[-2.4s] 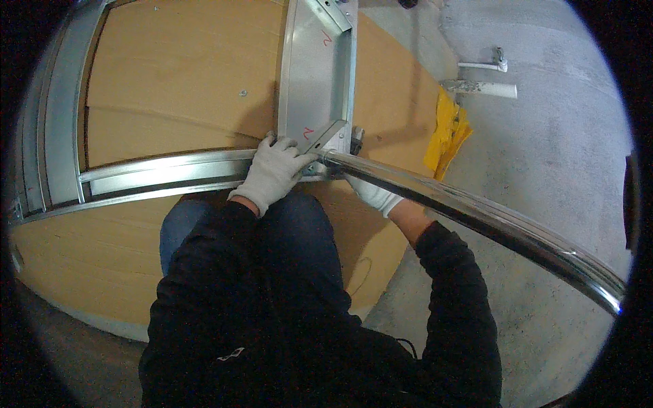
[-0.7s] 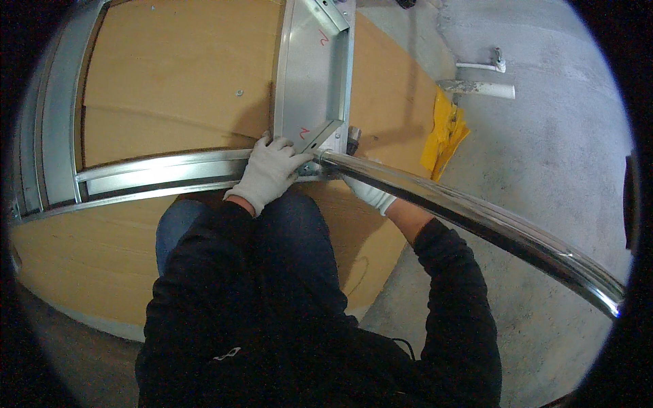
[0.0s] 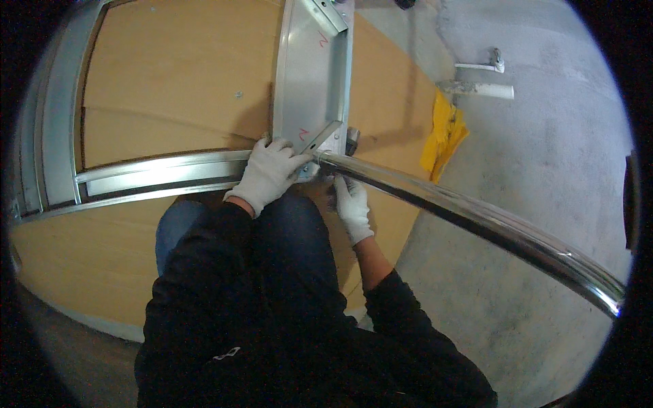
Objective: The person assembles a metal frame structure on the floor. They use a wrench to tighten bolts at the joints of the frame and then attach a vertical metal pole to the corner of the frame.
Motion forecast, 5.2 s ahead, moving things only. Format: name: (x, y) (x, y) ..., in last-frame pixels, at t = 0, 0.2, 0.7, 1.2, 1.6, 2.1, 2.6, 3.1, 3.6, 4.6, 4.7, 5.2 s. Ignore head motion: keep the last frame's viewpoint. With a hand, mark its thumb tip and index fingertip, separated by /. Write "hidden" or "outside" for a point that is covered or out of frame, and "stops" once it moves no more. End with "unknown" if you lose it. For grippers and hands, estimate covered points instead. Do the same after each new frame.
right hand: (336, 177)/(331, 177) (340, 180)/(348, 173) (338, 175)/(341, 166) (335, 176)/(339, 163) (343, 177)/(346, 165) (338, 176)/(342, 163) (338, 172)/(338, 164) (328, 175)/(334, 165) (309, 189)/(314, 180) (336, 175)/(340, 164) stops

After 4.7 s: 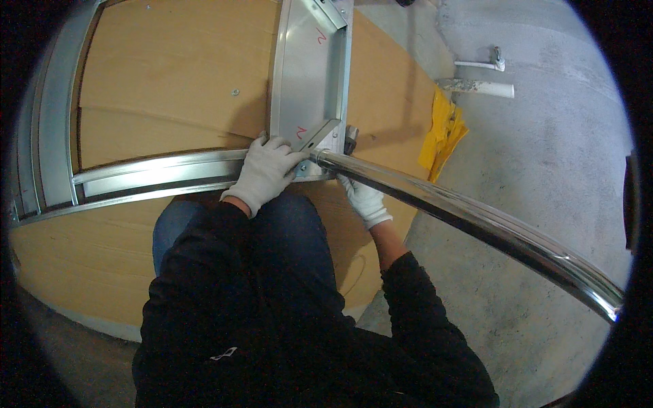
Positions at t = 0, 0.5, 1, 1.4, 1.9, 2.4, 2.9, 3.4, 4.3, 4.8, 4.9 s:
right hand: (339, 175)/(343, 162) (343, 174)/(344, 166) (338, 172)/(343, 167) (314, 182)/(316, 174) (343, 180)/(344, 176) (340, 178)/(347, 161) (344, 176)/(345, 164) (340, 173)/(341, 169) (332, 174)/(324, 171) (341, 179)/(347, 167) (341, 176)/(346, 166)

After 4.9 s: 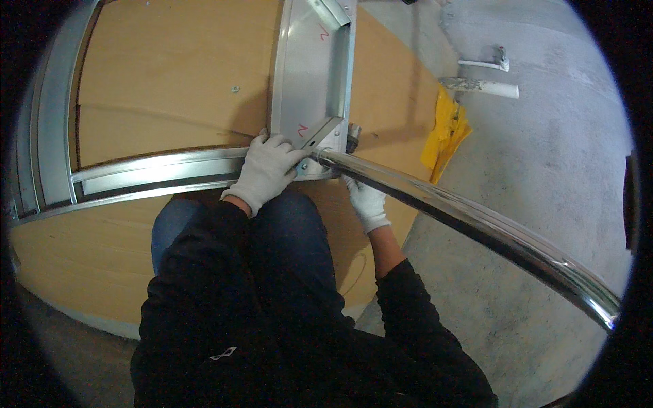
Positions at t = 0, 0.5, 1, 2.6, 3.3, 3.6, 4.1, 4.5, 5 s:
right hand: (344, 174)/(349, 164) (347, 173)/(349, 164) (343, 174)/(346, 166) (344, 179)/(351, 168) (345, 173)/(347, 168) (344, 173)/(342, 169) (321, 172)/(319, 172) (335, 172)/(329, 172) (343, 177)/(349, 170)

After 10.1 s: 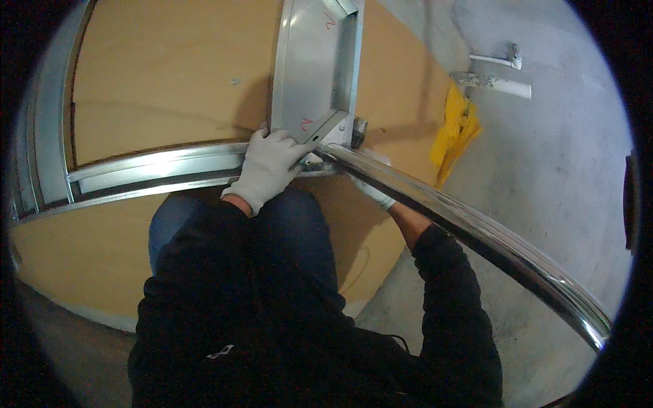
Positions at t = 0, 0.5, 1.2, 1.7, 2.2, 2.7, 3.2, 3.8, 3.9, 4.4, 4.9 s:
small metal wrench: (335, 166) (331, 165) (339, 167) (329, 169) (327, 171) (348, 171) (338, 167) stops
right hand: (348, 167)/(350, 161) (333, 166)/(345, 152) (345, 170)/(351, 166) (337, 165)/(334, 168) (330, 168)/(330, 164) (359, 171)/(360, 167) (346, 171)/(352, 159) (350, 167)/(352, 162) (350, 167)/(351, 163) (344, 167)/(344, 159) (343, 168)/(349, 153)

